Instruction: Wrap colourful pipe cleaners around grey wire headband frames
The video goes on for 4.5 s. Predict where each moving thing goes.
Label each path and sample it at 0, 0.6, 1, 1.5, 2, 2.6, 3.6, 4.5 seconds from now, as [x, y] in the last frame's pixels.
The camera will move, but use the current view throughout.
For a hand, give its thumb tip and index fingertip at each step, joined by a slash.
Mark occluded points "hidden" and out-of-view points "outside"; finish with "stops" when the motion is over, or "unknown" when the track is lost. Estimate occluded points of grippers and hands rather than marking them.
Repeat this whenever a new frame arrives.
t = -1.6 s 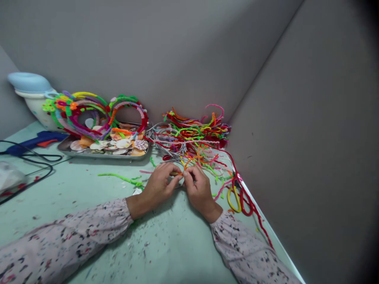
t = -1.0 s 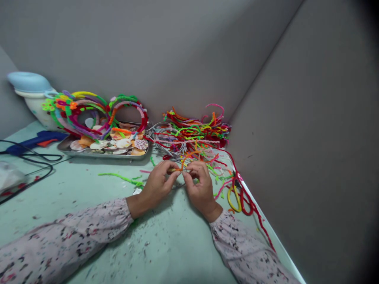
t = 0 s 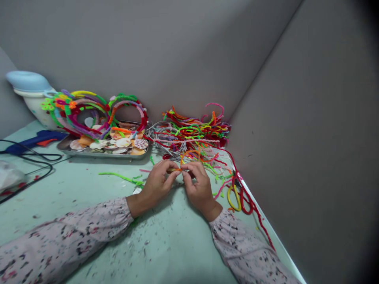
orange pipe cleaner: [182, 163] [180, 165] [183, 166] [182, 167] [180, 172] [181, 171] [177, 172] [175, 177]
grey wire headband frame: [179, 185] [179, 184] [179, 183] [179, 183] [179, 184] [179, 185] [173, 188] [181, 159]
left hand: [178, 171]/[178, 171] [178, 171]/[178, 171] [179, 172]/[179, 171] [179, 172]/[179, 171] [180, 173]/[179, 174] [180, 173]/[183, 171] [174, 165]/[177, 165] [172, 162]/[174, 162]
right hand: [186, 174]/[181, 168] [186, 173]/[181, 168] [185, 172]/[180, 172] [185, 172]/[182, 172] [186, 171]/[184, 177] [186, 171]/[183, 177] [179, 181]/[174, 175] [169, 203]/[165, 198]

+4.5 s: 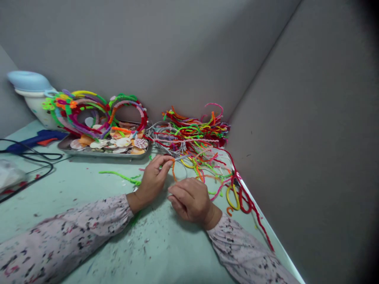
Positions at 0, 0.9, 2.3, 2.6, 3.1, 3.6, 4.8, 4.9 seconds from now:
orange pipe cleaner: [175, 176] [187, 198] [198, 174] [193, 167] [191, 165] [189, 165] [183, 163] [183, 163]
grey wire headband frame: [181, 158] [173, 184] [179, 182] stops
left hand: [171, 161]/[174, 161] [176, 167]/[178, 165] [177, 171]/[181, 171] [178, 170]/[181, 173] [179, 173]/[179, 174] [179, 172]/[179, 174] [177, 169]/[178, 170] [177, 169]/[178, 170]
right hand: [168, 201]/[164, 197] [182, 173]/[179, 168] [184, 171]/[182, 170] [184, 171]/[182, 170] [184, 171]/[182, 173] [184, 170]/[183, 173] [185, 171]/[184, 169] [183, 171]/[182, 167]

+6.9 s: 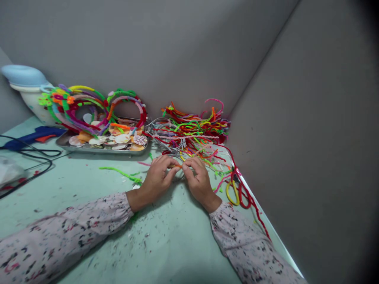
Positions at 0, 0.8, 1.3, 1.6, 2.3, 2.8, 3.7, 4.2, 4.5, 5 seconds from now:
orange pipe cleaner: [179, 166] [180, 168] [177, 162] [177, 167] [180, 173] [180, 174] [187, 187] [189, 191] [199, 175] [199, 170]
grey wire headband frame: [179, 177] [180, 178] [176, 180] [173, 181] [171, 181] [168, 182] [178, 179] stops
left hand: [178, 167]/[179, 169] [180, 169]/[182, 168] [174, 161]/[176, 161] [173, 161]/[176, 160] [171, 159]/[173, 158] [169, 157]/[171, 156] [175, 163]/[178, 164] [176, 165]/[179, 164] [177, 165]/[181, 165] [178, 166]/[182, 167]
right hand: [184, 167]/[182, 170] [185, 167]/[183, 172] [182, 170]/[180, 167] [178, 172]/[176, 175] [165, 193]/[167, 172] [162, 205]/[161, 200] [186, 169]/[182, 158] [182, 170]/[178, 166] [183, 169]/[182, 166] [184, 167]/[183, 166]

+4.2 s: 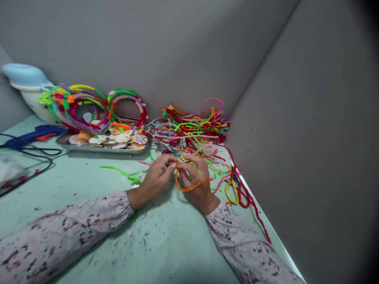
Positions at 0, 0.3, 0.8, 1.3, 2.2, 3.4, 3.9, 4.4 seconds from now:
orange pipe cleaner: [188, 189] [199, 174] [199, 169] [191, 160] [186, 160] [182, 156] [182, 154] [181, 159]

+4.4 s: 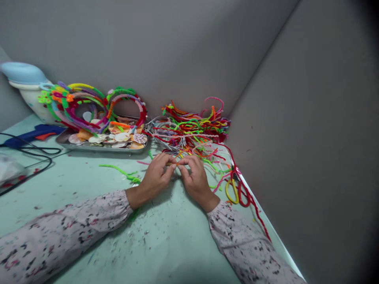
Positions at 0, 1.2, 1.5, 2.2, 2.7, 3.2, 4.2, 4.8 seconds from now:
orange pipe cleaner: [180, 158] [180, 168] [180, 168] [176, 164] [180, 171] [179, 169] [176, 170] [182, 173]
grey wire headband frame: [177, 177] [178, 177] [178, 178] [172, 180] [170, 181] [175, 180] [174, 180] [177, 182]
left hand: [175, 164]/[177, 165] [176, 165]/[177, 167] [176, 165]/[179, 167] [170, 157]/[173, 159] [169, 156]/[172, 156] [167, 153]/[170, 154] [169, 156]/[173, 157] [176, 163]/[179, 164]
right hand: [181, 166]/[179, 165] [185, 164]/[180, 168] [184, 163]/[181, 166] [178, 170]/[175, 165] [176, 178]/[171, 177] [191, 160]/[185, 155] [185, 167]/[181, 163] [183, 167]/[181, 161]

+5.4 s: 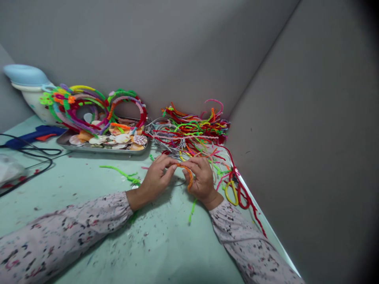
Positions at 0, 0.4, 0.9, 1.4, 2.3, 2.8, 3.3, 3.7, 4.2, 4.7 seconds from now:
orange pipe cleaner: [190, 174] [192, 174] [200, 171] [197, 161] [199, 170] [200, 164] [198, 161] [192, 159] [190, 159] [184, 154]
grey wire headband frame: [178, 185] [179, 185] [181, 184] [183, 182] [179, 180] [180, 178] [181, 177] [181, 177] [182, 177] [179, 185]
right hand: [184, 170]/[180, 165] [186, 168]/[181, 164] [193, 166]/[180, 165] [202, 157]/[188, 159] [183, 168]/[181, 167] [184, 165]/[182, 166] [184, 164]/[182, 167] [184, 165]/[183, 171] [183, 165]/[182, 171] [184, 167]/[184, 164]

